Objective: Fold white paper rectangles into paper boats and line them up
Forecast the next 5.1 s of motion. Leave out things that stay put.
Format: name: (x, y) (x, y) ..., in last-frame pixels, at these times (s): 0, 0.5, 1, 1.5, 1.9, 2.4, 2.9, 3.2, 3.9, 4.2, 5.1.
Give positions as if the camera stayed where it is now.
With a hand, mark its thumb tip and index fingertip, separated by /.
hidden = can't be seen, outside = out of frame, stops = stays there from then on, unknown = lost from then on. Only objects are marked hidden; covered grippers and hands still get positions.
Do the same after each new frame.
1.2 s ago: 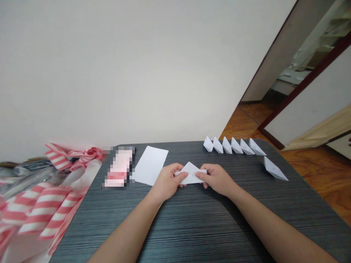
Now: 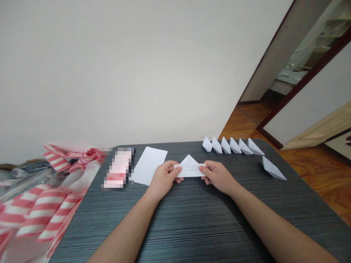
white folded paper: (190, 167) (189, 167) (189, 167) (187, 169) (187, 170) (193, 180) (194, 186) (189, 172) (188, 177) stops
left hand: (182, 167)/(182, 167) (181, 166)/(181, 168) (181, 165)/(181, 167) (181, 167)/(180, 167) (182, 167)/(180, 161) (186, 175)/(186, 164) (187, 176)/(188, 178) (183, 169)/(181, 168) (187, 173)/(188, 176) stops
right hand: (200, 168)/(204, 177) (201, 167)/(204, 175) (201, 167)/(204, 176) (200, 168)/(204, 177) (202, 166)/(199, 174) (200, 174)/(195, 175) (196, 177)/(190, 171) (197, 174)/(194, 170) (197, 172)/(194, 174) (200, 171)/(192, 169) (196, 181)/(190, 179)

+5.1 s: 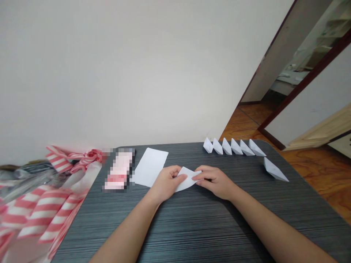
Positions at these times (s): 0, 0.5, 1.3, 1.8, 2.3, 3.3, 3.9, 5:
white folded paper: (187, 178) (187, 178) (190, 168) (191, 165) (191, 164) (192, 165) (190, 167) (188, 174)
left hand: (188, 176)/(188, 177) (188, 176)/(188, 178) (189, 178)/(187, 178) (185, 174)/(187, 173) (182, 169)/(182, 169) (181, 168)/(183, 167) (183, 171)/(183, 163) (188, 176)/(187, 176)
right hand: (198, 183)/(191, 181) (198, 185)/(194, 185) (200, 172)/(201, 177) (202, 170)/(202, 175) (203, 170)/(202, 170) (203, 169)/(203, 170) (202, 170)/(202, 171) (198, 173)/(198, 182)

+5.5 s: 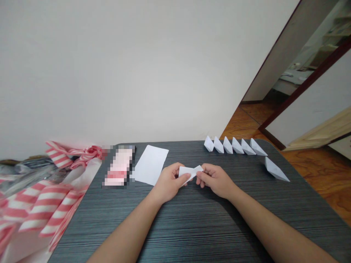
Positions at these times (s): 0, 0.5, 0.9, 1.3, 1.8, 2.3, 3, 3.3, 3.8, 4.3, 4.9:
white folded paper: (189, 172) (190, 172) (190, 172) (191, 172) (193, 170) (195, 166) (196, 165) (194, 167) (190, 170) (189, 173) (185, 171)
left hand: (190, 174)/(188, 174) (192, 175)/(191, 175) (193, 177)/(192, 176) (195, 180)/(194, 175) (193, 178)/(193, 174) (190, 174)/(191, 178) (189, 173)/(190, 173) (190, 175)/(191, 179) (189, 173)/(191, 171) (190, 176)/(192, 173) (188, 172)/(191, 176)
right hand: (198, 174)/(199, 181) (196, 175)/(197, 181) (195, 177)/(195, 182) (195, 176)/(195, 183) (197, 173)/(199, 179) (201, 169)/(203, 177) (202, 168)/(203, 176) (200, 171)/(202, 178) (202, 171)/(203, 165) (200, 172)/(198, 174) (200, 174)/(196, 172)

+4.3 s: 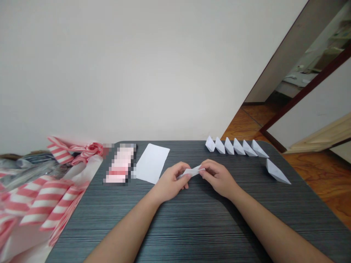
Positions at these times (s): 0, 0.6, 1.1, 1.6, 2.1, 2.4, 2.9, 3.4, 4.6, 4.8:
white folded paper: (191, 172) (186, 170) (187, 170) (189, 172) (188, 174) (188, 174) (187, 181) stops
left hand: (192, 175)/(193, 172) (189, 171)/(192, 175) (191, 172)/(192, 178) (193, 175)/(194, 183) (192, 174)/(194, 177) (192, 174)/(194, 176) (194, 176)/(196, 181) stops
right hand: (201, 172)/(199, 173) (201, 174)/(197, 171) (201, 174)/(194, 169) (200, 172)/(200, 178) (199, 174)/(198, 177) (199, 173)/(196, 167) (198, 176)/(199, 183) (198, 175)/(198, 180) (199, 175)/(196, 181) (198, 177)/(199, 185)

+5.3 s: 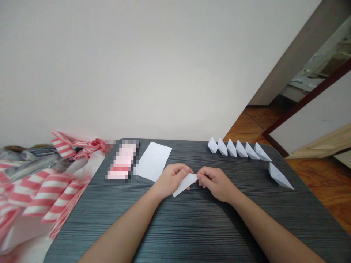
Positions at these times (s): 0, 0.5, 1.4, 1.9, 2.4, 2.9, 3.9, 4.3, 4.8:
white folded paper: (186, 183) (195, 194) (193, 169) (193, 170) (192, 170) (189, 174) stops
left hand: (190, 167)/(194, 175) (195, 180)/(198, 180) (187, 173)/(192, 168) (187, 173)/(192, 171) (186, 172)/(191, 170) (193, 175)/(193, 180) stops
right hand: (199, 176)/(200, 184) (197, 177)/(198, 182) (206, 170)/(204, 166) (205, 171)/(206, 169) (203, 172)/(202, 171) (201, 175)/(198, 175) (201, 174)/(196, 173) (201, 172)/(198, 175) (201, 172)/(200, 175)

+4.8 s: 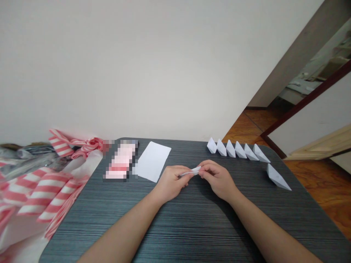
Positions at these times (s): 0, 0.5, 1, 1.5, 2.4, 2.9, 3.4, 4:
white folded paper: (189, 172) (189, 175) (188, 173) (188, 175) stops
left hand: (193, 173)/(196, 180) (195, 178)/(194, 167) (192, 174)/(193, 176) (192, 175)/(194, 180) (192, 174)/(194, 179) (193, 174)/(195, 179) stops
right hand: (201, 172)/(200, 175) (200, 174)/(198, 178) (200, 174)/(198, 176) (198, 177)/(200, 182) (201, 177)/(195, 179) (201, 175)/(195, 173) (199, 178)/(199, 186) (198, 179)/(198, 186)

